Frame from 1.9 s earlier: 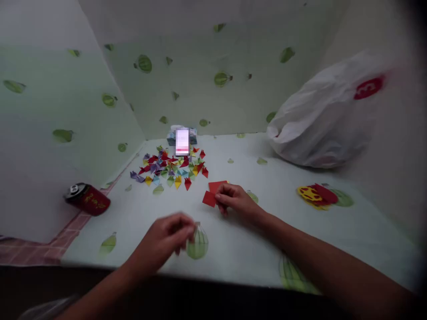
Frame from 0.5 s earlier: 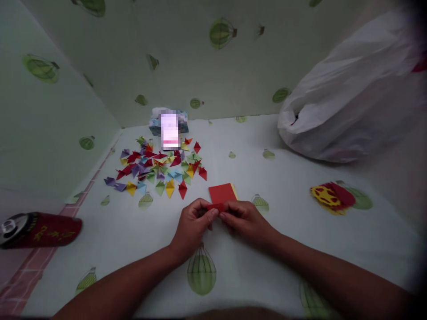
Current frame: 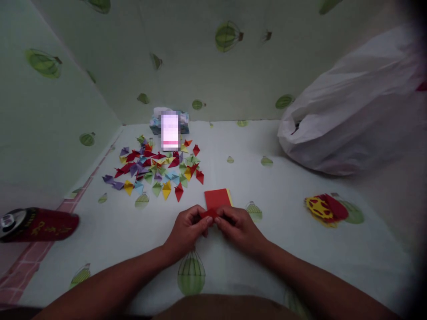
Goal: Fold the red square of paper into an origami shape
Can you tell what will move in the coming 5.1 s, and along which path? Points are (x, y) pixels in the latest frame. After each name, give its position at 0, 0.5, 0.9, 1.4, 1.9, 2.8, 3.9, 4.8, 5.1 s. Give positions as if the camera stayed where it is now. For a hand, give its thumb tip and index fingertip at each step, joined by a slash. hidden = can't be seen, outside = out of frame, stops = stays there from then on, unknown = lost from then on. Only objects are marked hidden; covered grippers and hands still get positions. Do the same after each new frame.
left hand: (214, 218)/(207, 224) (212, 214)/(208, 222) (212, 214)/(207, 220) (213, 216)/(210, 222) (214, 216)/(209, 223) (213, 217)/(207, 220) (213, 217)/(210, 213) (209, 211)/(205, 211) (212, 216)/(210, 210)
right hand: (215, 219)/(222, 228) (214, 216)/(218, 222) (215, 215)/(219, 223) (214, 213)/(220, 222) (215, 213)/(218, 222) (215, 217)/(220, 218) (217, 214)/(218, 220) (215, 214)/(216, 218) (219, 210)/(221, 217)

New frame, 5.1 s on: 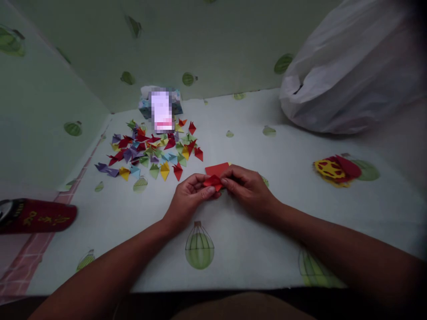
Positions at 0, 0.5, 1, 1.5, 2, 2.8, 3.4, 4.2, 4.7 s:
red origami paper square: (213, 183) (213, 185) (216, 189) (216, 190) (218, 194) (216, 190) (219, 191) (214, 186) (215, 184)
left hand: (215, 186)/(212, 182) (216, 187)/(212, 185) (216, 189)/(214, 188) (214, 188)/(213, 190) (217, 190)/(215, 193) (214, 186)/(212, 190) (216, 190)/(218, 186) (210, 184)/(210, 181) (215, 187)/(211, 183)
right hand: (221, 180)/(224, 187) (219, 186)/(218, 184) (220, 187)/(223, 192) (219, 188)/(224, 190) (220, 184)/(226, 193) (220, 186)/(228, 193) (217, 182)/(226, 188) (221, 189)/(218, 184) (217, 187)/(221, 187)

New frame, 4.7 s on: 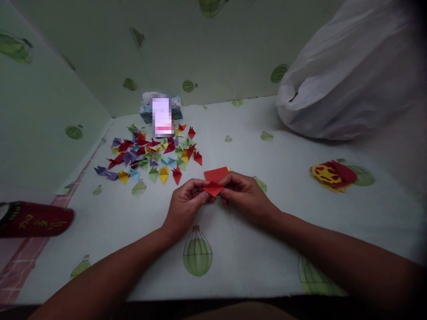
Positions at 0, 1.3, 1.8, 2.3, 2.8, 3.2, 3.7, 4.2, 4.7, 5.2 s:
red origami paper square: (213, 188) (214, 187) (214, 187) (214, 193) (215, 191) (217, 196) (215, 198) (210, 193) stops
left hand: (213, 192)/(210, 187) (211, 190)/(207, 182) (210, 190)/(208, 189) (212, 190)/(203, 180) (212, 190)/(208, 195) (216, 194)/(214, 198) (215, 193)/(210, 201) (213, 191)/(208, 198) (210, 189)/(206, 195) (212, 190)/(205, 193)
right hand: (216, 191)/(220, 192) (221, 190)/(219, 194) (218, 193)/(220, 197) (217, 191)/(222, 200) (218, 188)/(221, 193) (216, 191)/(226, 200) (216, 188)/(227, 202) (213, 194)/(220, 207) (215, 191)/(220, 204) (213, 195)/(223, 199)

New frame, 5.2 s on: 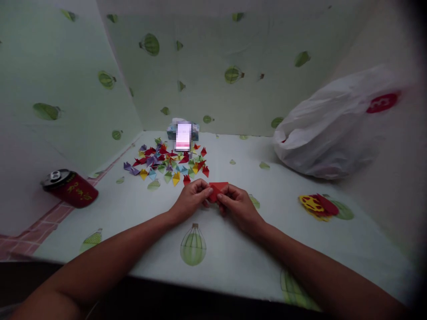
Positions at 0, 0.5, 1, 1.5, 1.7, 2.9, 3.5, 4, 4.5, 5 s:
red origami paper square: (214, 192) (213, 190) (217, 190) (216, 196) stops
right hand: (216, 195)/(223, 200) (217, 194)/(220, 195) (219, 193)/(221, 188) (218, 195)/(221, 193) (219, 195)/(222, 195) (222, 198)/(217, 198) (221, 197)/(220, 195) (217, 197)/(218, 196) (221, 197)/(219, 201) (221, 196)/(219, 197)

